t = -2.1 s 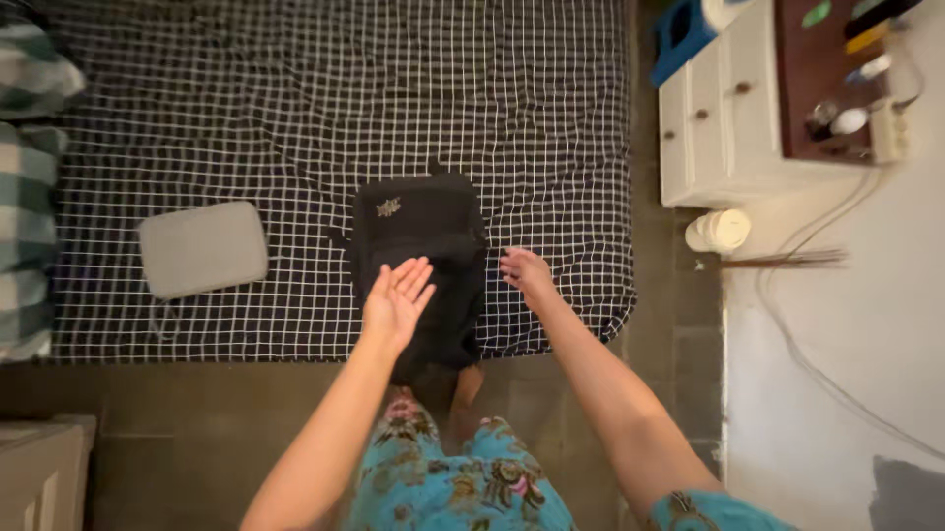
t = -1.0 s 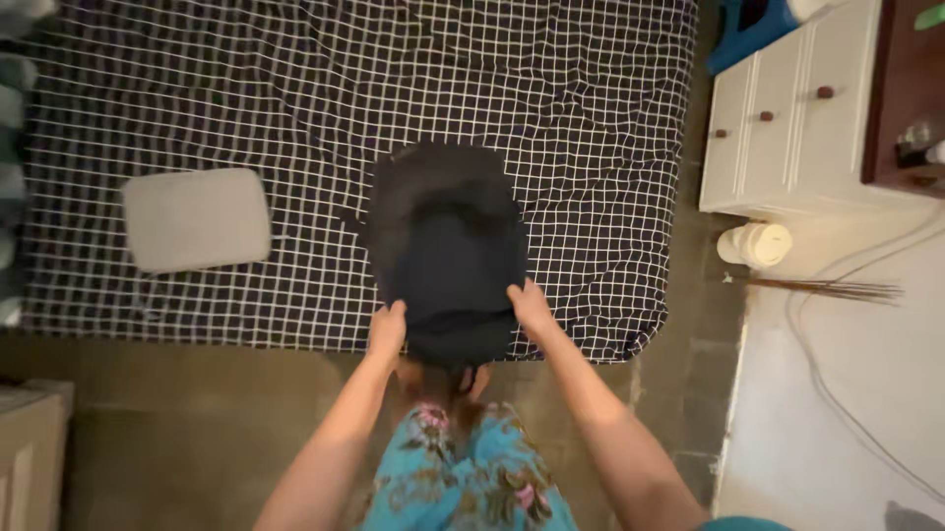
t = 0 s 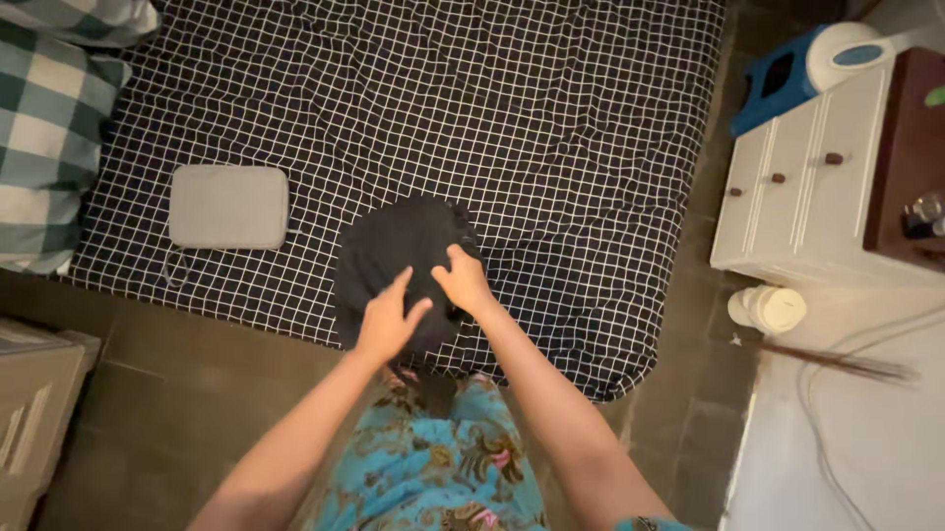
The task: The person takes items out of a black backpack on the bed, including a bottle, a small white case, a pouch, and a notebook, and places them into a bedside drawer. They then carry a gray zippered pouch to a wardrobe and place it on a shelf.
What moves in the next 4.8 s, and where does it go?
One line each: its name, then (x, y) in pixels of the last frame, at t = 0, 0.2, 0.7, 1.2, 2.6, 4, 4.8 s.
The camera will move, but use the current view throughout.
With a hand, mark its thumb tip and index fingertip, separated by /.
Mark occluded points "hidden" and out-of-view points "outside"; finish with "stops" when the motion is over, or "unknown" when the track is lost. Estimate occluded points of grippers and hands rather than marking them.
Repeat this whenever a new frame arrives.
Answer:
black backpack: (402, 268) (411, 271) (411, 285) (410, 264) (430, 286) (435, 294) (428, 258)
gray water bottle: hidden hidden hidden hidden hidden (399, 277) (402, 247)
left hand: (426, 306)/(411, 277) (413, 279)/(409, 270) (396, 289)/(392, 278) (417, 276)/(419, 264) (353, 275)/(349, 275) (381, 325)/(392, 295) (349, 260)/(342, 234)
right hand: (434, 265)/(446, 257) (449, 235)/(458, 251) (466, 250)/(470, 241) (409, 274)/(409, 270) (440, 312)/(443, 304) (395, 322)/(387, 315) (414, 239)/(420, 233)

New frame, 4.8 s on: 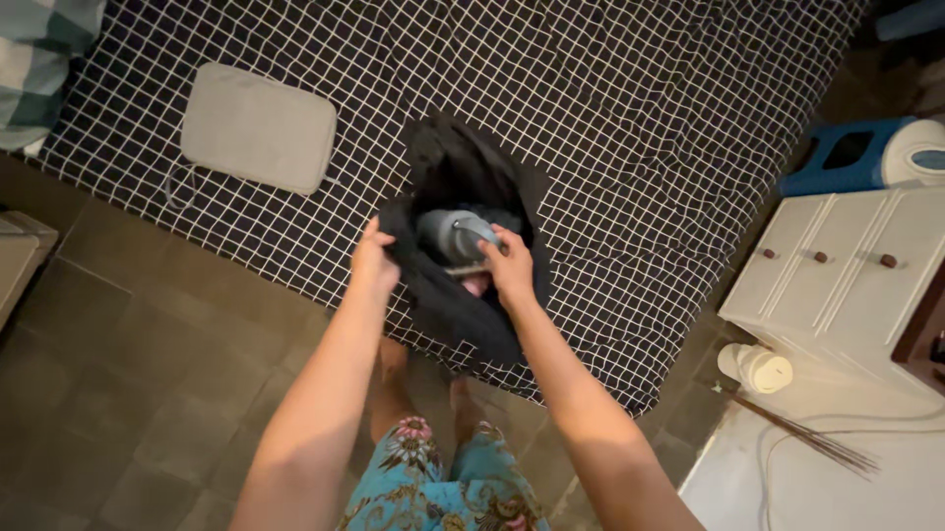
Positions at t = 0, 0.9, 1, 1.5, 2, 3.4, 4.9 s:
black backpack: (467, 243) (463, 246) (462, 241) (429, 234) stops
gray water bottle: (458, 236) (457, 224) (461, 222) (547, 300) (727, 530) outside outside
left hand: (396, 234)/(390, 200) (391, 227)/(401, 218) (396, 228)/(404, 217) (488, 272)/(508, 276) (682, 455)/(695, 480) outside/(919, 338) outside
right hand: (477, 234)/(483, 228) (486, 235)/(491, 230) (496, 239)/(500, 235) (586, 364)/(588, 359) outside outside outside

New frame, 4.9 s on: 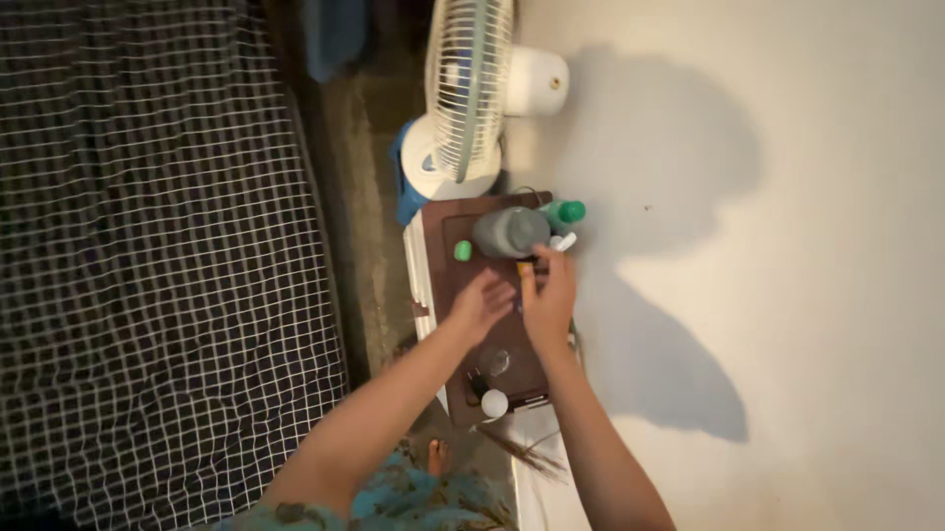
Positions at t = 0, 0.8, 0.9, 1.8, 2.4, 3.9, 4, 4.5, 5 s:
left hand: (491, 259)/(505, 263) outside outside outside outside outside outside outside (330, 493)/(351, 466)
right hand: (528, 269)/(539, 249) (340, 525)/(323, 521) outside outside outside outside outside outside (406, 524)/(388, 489)

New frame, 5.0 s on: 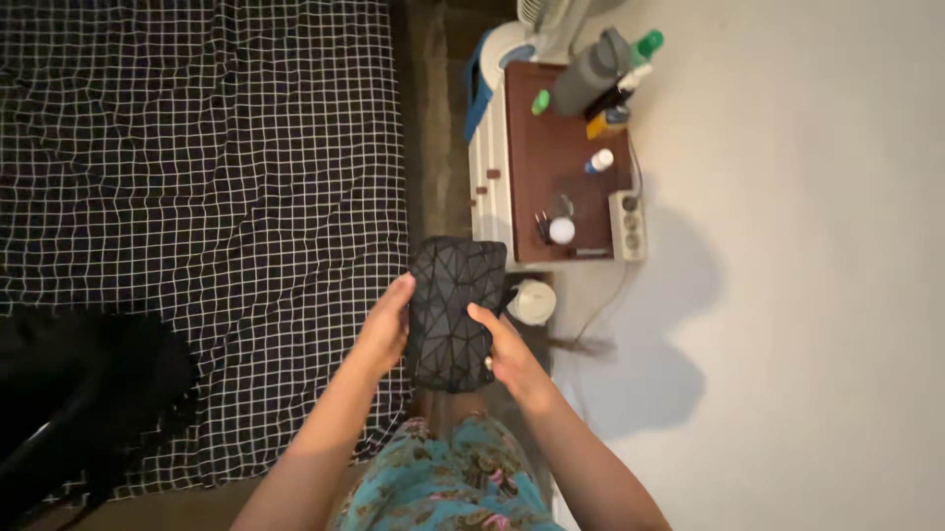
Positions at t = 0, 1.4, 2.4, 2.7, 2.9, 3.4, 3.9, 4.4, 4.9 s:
black geometric pouch with pearl strap: (455, 313) (442, 192) (460, 159) (456, 153) stops
white plastic drawer: (481, 190) (479, 168) (460, 199) (456, 194) stops
left hand: (411, 278)/(426, 273) (467, 187)/(456, 167) (422, 185)/(417, 175) (428, 174)/(418, 168) (424, 165)/(428, 161) (337, 277)/(347, 256) (141, 507)/(155, 460) outside outside
right hand: (474, 310)/(455, 298) (463, 186)/(444, 188) (477, 146)/(464, 172) (458, 143)/(470, 149) (457, 154)/(452, 154) (424, 211)/(406, 209) (230, 345)/(210, 347) (117, 432)/(104, 429) (51, 391)/(49, 390)

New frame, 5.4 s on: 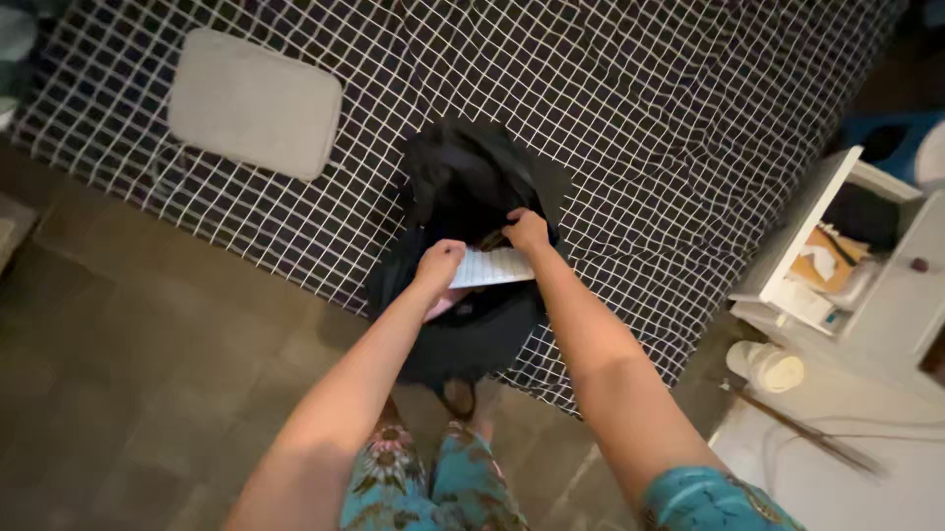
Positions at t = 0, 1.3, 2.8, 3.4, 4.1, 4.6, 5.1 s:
white plastic drawer: (830, 248) (830, 248) (830, 248) (830, 248) (824, 247) (803, 246) (788, 250)
pair of dark brown wallets: (493, 239) (535, 312) (932, 437) outside (800, 299) stops
small white keyboard: (490, 267) (479, 346) stops
left hand: (477, 233)/(480, 226) (463, 318)/(467, 277) (911, 429)/(853, 370) (927, 319)/(885, 295) (797, 279)/(781, 263) (780, 280)/(764, 253) (789, 259)/(775, 233)
right hand: (494, 221)/(501, 202) (566, 357)/(580, 313) outside (944, 328)/outside (773, 295)/(781, 272) (807, 234)/(795, 221) (841, 205)/(872, 170)

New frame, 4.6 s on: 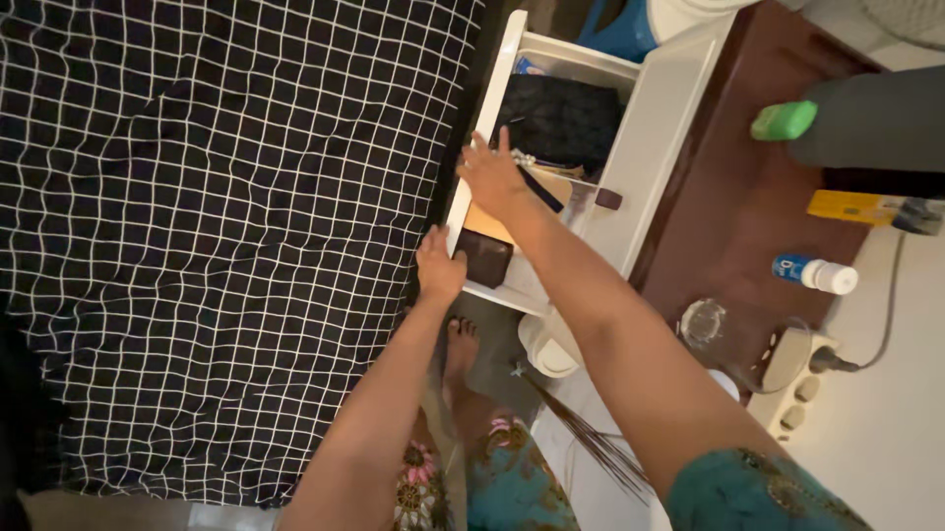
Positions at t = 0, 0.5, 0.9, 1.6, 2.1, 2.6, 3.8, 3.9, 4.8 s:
black geometric pouch with pearl strap: (558, 122) (552, 126) (586, 122) (603, 114) hidden hidden hidden hidden hidden
white plastic drawer: (539, 170) (533, 177) (533, 177) (553, 189) (544, 194) (553, 176) stops
left hand: (472, 238)/(447, 203) (479, 204)/(453, 169) (485, 192)/(460, 154) (552, 232)/(530, 184) (552, 272)/(539, 246) (165, 480)/(187, 418) outside outside outside
right hand: (452, 169)/(436, 151) (505, 106)/(533, 33) (509, 89)/(529, 20) (515, 145)/(529, 115) (496, 170)/(506, 151) (336, 396)/(299, 386) outside outside outside

